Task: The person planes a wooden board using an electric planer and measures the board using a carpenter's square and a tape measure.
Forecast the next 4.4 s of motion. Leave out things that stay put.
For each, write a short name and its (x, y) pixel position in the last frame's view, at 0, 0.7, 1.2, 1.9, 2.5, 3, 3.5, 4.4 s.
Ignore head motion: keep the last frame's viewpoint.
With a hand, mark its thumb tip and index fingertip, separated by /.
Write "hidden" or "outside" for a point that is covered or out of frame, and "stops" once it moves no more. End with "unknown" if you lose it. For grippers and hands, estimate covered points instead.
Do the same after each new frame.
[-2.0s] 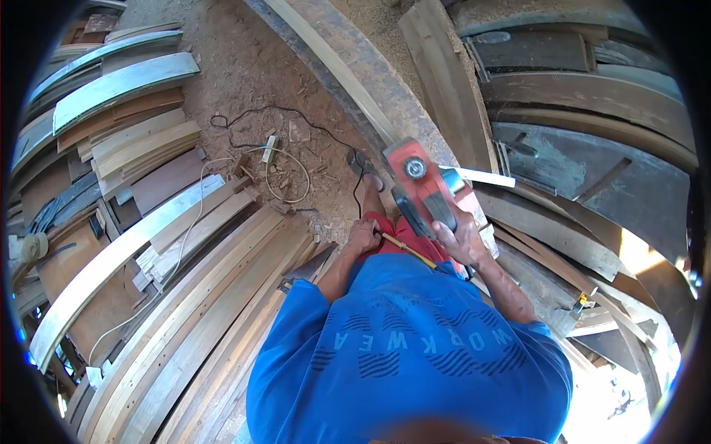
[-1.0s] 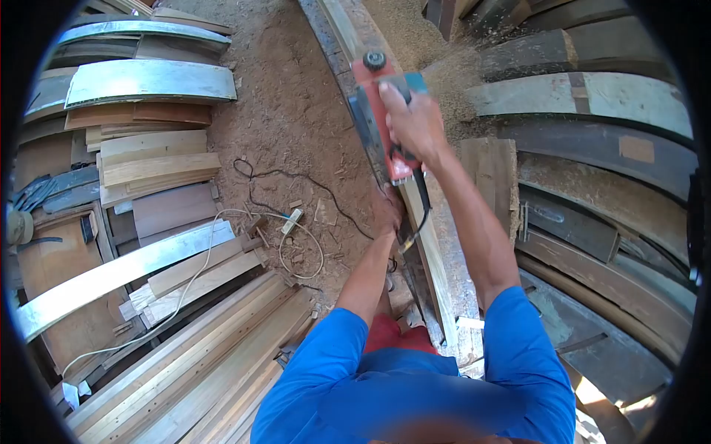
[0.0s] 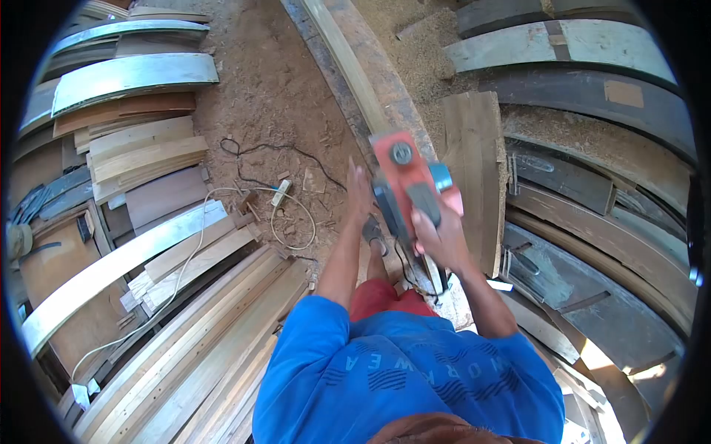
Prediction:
red electric planer: (411, 189) (470, 265) (487, 352) (473, 341) stops
long wooden board: (358, 83) (358, 83) (377, 143) (378, 137) (379, 120) (339, 181) (304, 209) (287, 211)
left hand: (360, 171)/(358, 162) (382, 253)/(372, 240) (437, 279)/(423, 258) (438, 298)/(425, 269) (395, 309)/(388, 291) (367, 364)/(386, 337) outside outside
right hand: (417, 212)/(417, 206) (484, 261)/(474, 262) (487, 354)/(484, 350) (477, 347)/(470, 349) (428, 287)/(445, 271) (394, 384)/(392, 365) outside outside

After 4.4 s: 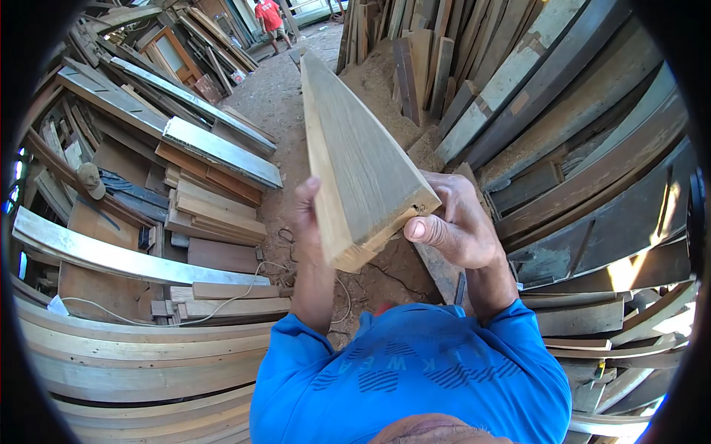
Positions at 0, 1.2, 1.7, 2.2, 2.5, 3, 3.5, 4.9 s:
long wooden board: (353, 161) (329, 124) (338, 144) (363, 188) (355, 202) (358, 213) (361, 212) (369, 208)
metal carpenter's square: (460, 289) (460, 289) (460, 289) (460, 289) (460, 289) (460, 289) (482, 279) (472, 214)
left hand: (310, 179)/(341, 162) (328, 147)/(361, 131) (331, 161)/(373, 150) (373, 239)/(384, 235) (369, 272)/(369, 265) (366, 272)/(355, 252) (358, 248)/(342, 232) (383, 281)/(396, 276)
right hand: (408, 234)/(384, 195) (347, 217)/(364, 143) (356, 247)/(376, 160) (413, 266)/(406, 247) (406, 295)/(396, 279) (444, 259)/(450, 259) (456, 292)/(464, 288) (469, 219)/(476, 217)

